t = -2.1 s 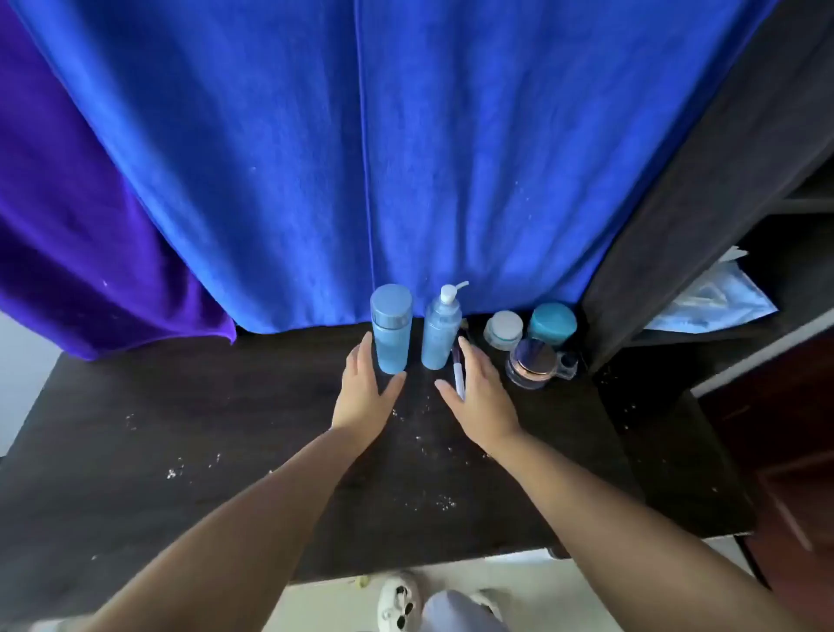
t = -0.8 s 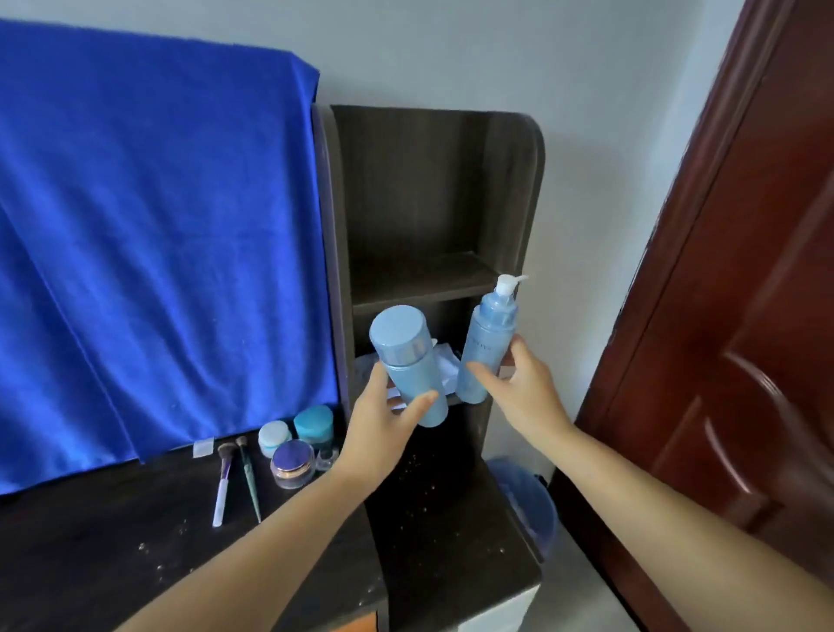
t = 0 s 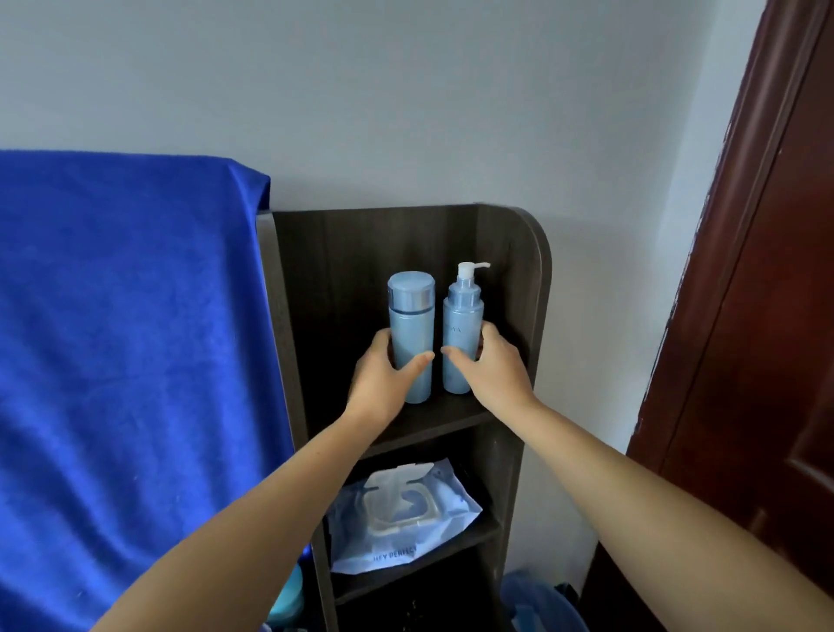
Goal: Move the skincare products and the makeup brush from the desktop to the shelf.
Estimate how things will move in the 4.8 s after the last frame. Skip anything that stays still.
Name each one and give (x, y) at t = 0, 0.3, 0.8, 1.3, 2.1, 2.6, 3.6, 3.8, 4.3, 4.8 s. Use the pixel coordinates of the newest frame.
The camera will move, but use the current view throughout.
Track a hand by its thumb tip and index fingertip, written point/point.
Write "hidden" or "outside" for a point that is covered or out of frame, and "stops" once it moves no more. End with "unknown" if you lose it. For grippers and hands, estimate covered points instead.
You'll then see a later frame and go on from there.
tall blue capped bottle: (412, 336) (411, 331) (416, 318) stops
blue pump bottle: (461, 330) (457, 324) (457, 312) stops
jar with shiny rose-gold lid: (383, 381) hidden hidden hidden hidden outside (433, 385) stops
small glass bottle with black cap: outside outside outside outside outside outside (492, 381) (477, 377) hidden hidden
left hand: (430, 349)/(404, 326) (424, 351)/(401, 321) (428, 339)/(400, 313) (434, 340)/(398, 314) outside outside (475, 406)/(424, 371) (465, 400)/(418, 370) (445, 402)/(407, 365) outside
right hand: (443, 343)/(466, 333) (443, 351)/(465, 316) (449, 338)/(468, 321) (451, 347)/(475, 315) outside/(316, 625) outside/(298, 621) (481, 391)/(486, 372) (470, 384)/(479, 375) (477, 378)/(475, 353) outside

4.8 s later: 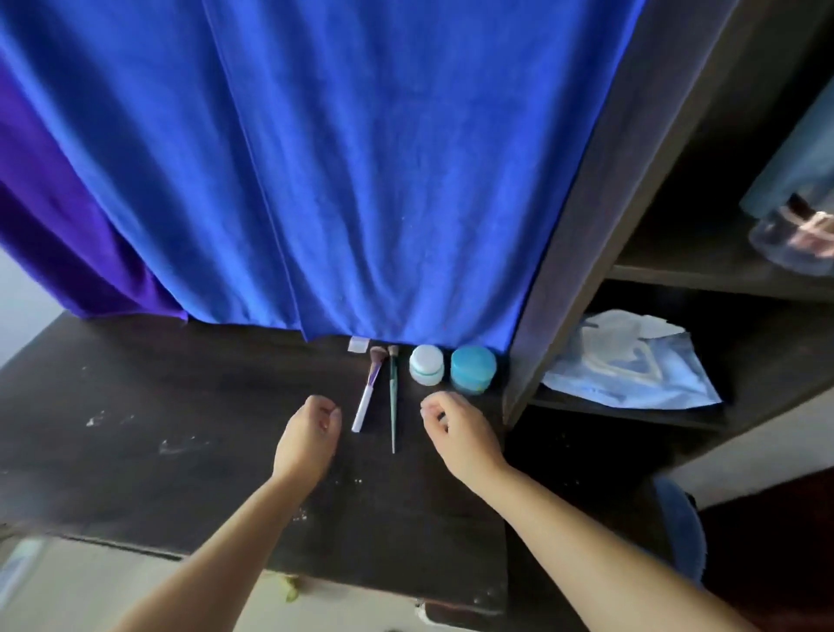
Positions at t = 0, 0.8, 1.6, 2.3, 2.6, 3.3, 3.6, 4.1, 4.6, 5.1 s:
white-handled makeup brush: (367, 390) (385, 317) (700, 193) (638, 248) stops
green-handled makeup brush: (394, 396) (423, 319) (741, 213) (658, 261) stops
small white cream jar: (426, 365) (426, 365) (426, 365) (426, 365) (426, 365) (415, 370) (427, 389) outside (727, 219) (710, 217)
teal cream jar: (473, 369) (473, 369) (473, 369) (473, 369) (473, 369) (463, 381) (514, 412) outside (729, 169) (735, 176)
left hand: (335, 411)/(334, 412) (383, 357)/(382, 360) (679, 237)/(659, 231) (540, 285)/(536, 278) (431, 375)/(428, 367) (432, 379)/(410, 357) (448, 409)/(420, 371) outside (771, 231)/(706, 185) (747, 223)/(699, 166)
right hand: (424, 409)/(423, 406) (425, 349)/(435, 354) (731, 232)/(728, 233) (756, 238)/(732, 215) (495, 403)/(494, 373) (444, 390)/(479, 359) (492, 435)/(530, 381) outside (717, 186)/(755, 146) (787, 179)/(765, 145)

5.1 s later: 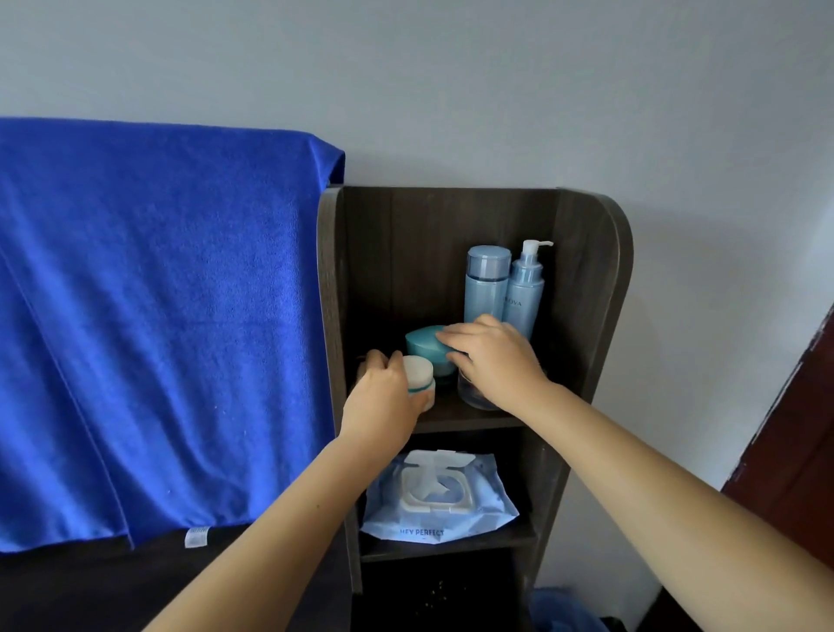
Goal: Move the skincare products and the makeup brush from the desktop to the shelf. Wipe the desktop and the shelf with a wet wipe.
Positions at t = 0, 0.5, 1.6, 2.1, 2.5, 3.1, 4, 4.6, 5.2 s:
white wet wipe: hidden hidden hidden (424, 465) (445, 465) outside outside outside outside
left hand: (430, 383)/(400, 348) (438, 385)/(418, 332) (414, 544)/(412, 510) (411, 474)/(412, 479) (407, 485)/(407, 490) outside outside outside outside
right hand: (449, 351)/(436, 331) (460, 357)/(456, 325) (446, 543)/(448, 522) (435, 487)/(429, 475) (458, 447)/(453, 447) outside outside outside outside

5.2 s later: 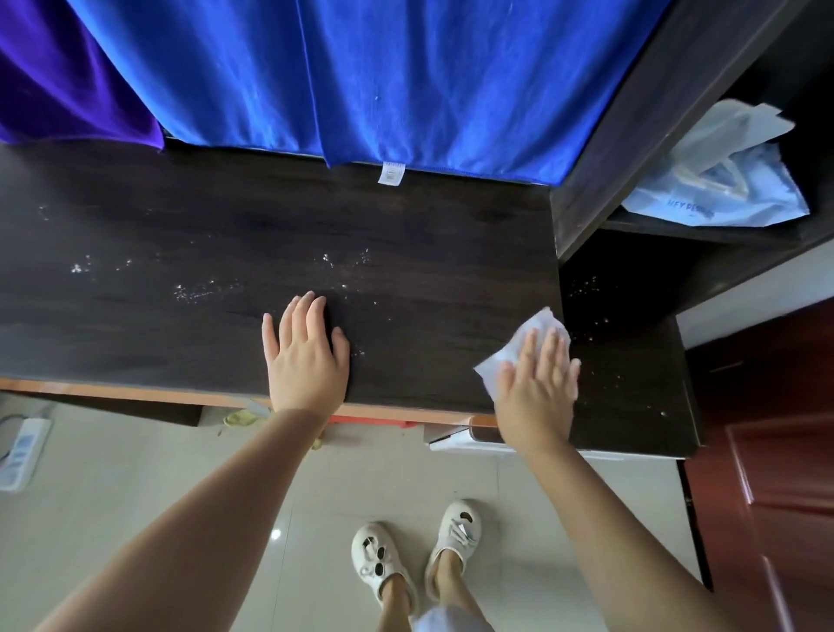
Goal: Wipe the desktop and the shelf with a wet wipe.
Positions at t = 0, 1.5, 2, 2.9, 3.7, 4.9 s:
white wet wipe: (524, 356) (395, 302) (347, 267) (459, 213) (457, 317) (250, 288)
left hand: (331, 328)/(316, 303) (279, 318)/(275, 305) (281, 320)/(276, 310) (279, 320)/(275, 309) (126, 307)/(136, 288) (22, 295)/(38, 275)
right hand: (508, 361)/(529, 336) (371, 320)/(361, 282) (323, 275)/(311, 243) (433, 225)/(437, 196) (426, 320)/(455, 306) (223, 295)/(242, 263)

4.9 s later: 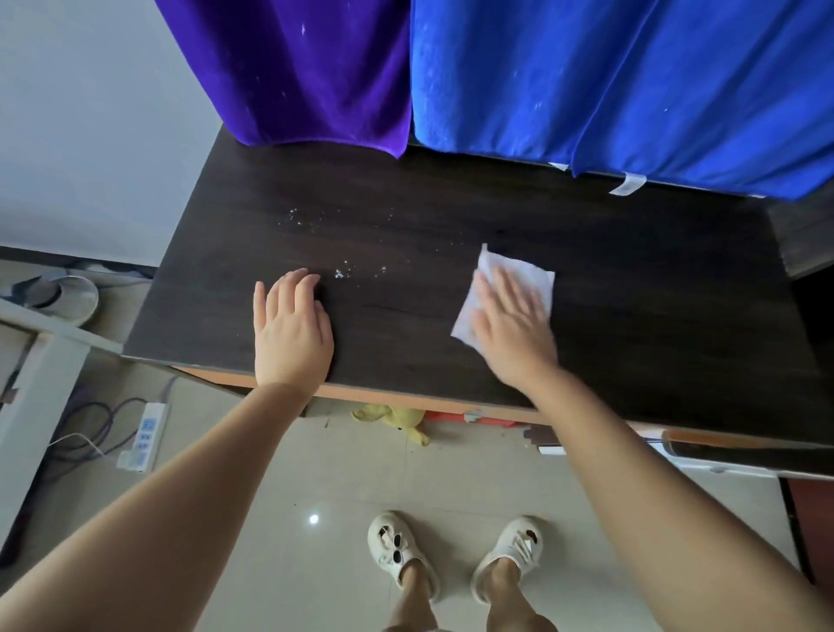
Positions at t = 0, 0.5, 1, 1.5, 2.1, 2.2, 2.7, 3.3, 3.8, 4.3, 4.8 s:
white wet wipe: (504, 300) (384, 279) (526, 222) (546, 216) (349, 278) (433, 285) (265, 206) (324, 171) (365, 226) (261, 337) (431, 371)
left hand: (310, 302)/(310, 280) (306, 305)/(306, 285) (309, 303)/(306, 293) (308, 301)/(305, 297) (186, 291)/(189, 274) (169, 279)/(164, 260) (164, 272)/(156, 247) (161, 271)/(159, 248) (157, 271)/(158, 249) (151, 289)/(164, 271) (387, 337)/(386, 309)
right hand: (482, 306)/(482, 273) (359, 285)/(359, 245) (499, 215)/(522, 191) (524, 227)/(532, 218) (322, 289)/(329, 251) (408, 286)/(427, 266) (237, 208)/(251, 173) (294, 163)/(324, 142) (339, 236)/(358, 212) (224, 349)/(238, 316) (399, 384)/(403, 336)

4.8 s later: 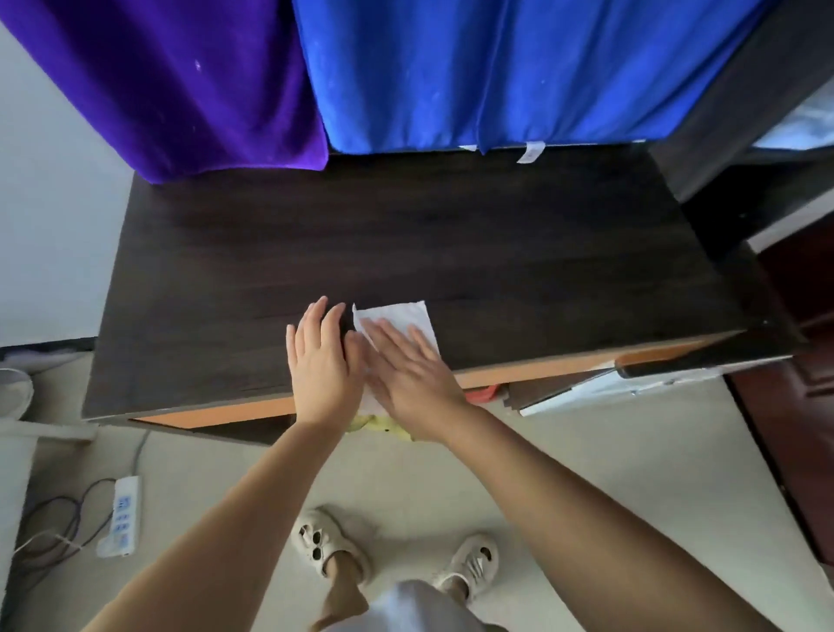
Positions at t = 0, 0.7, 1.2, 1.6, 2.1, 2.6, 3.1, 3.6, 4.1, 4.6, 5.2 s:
white wet wipe: (395, 354) (587, 310) (716, 292) outside (750, 319) (753, 285) (733, 288) (685, 262) (662, 263) (640, 243) (632, 224)
left hand: (346, 332)/(339, 309) (541, 309)/(523, 290) (590, 299)/(575, 289) (803, 342)/(796, 324) (704, 379)/(681, 352) (690, 388)/(679, 353) (686, 401)/(671, 372) (718, 349)/(707, 329) (684, 323)/(662, 309) stops
right hand: (368, 372)/(362, 330) (569, 320)/(556, 287) (726, 282)/(708, 271) outside/(817, 306) (738, 324)/(727, 310) (742, 289)/(737, 269) (720, 297)/(709, 276) (674, 275)/(660, 251) (659, 280)/(638, 258) (631, 255)/(619, 232) (623, 235)/(611, 212)

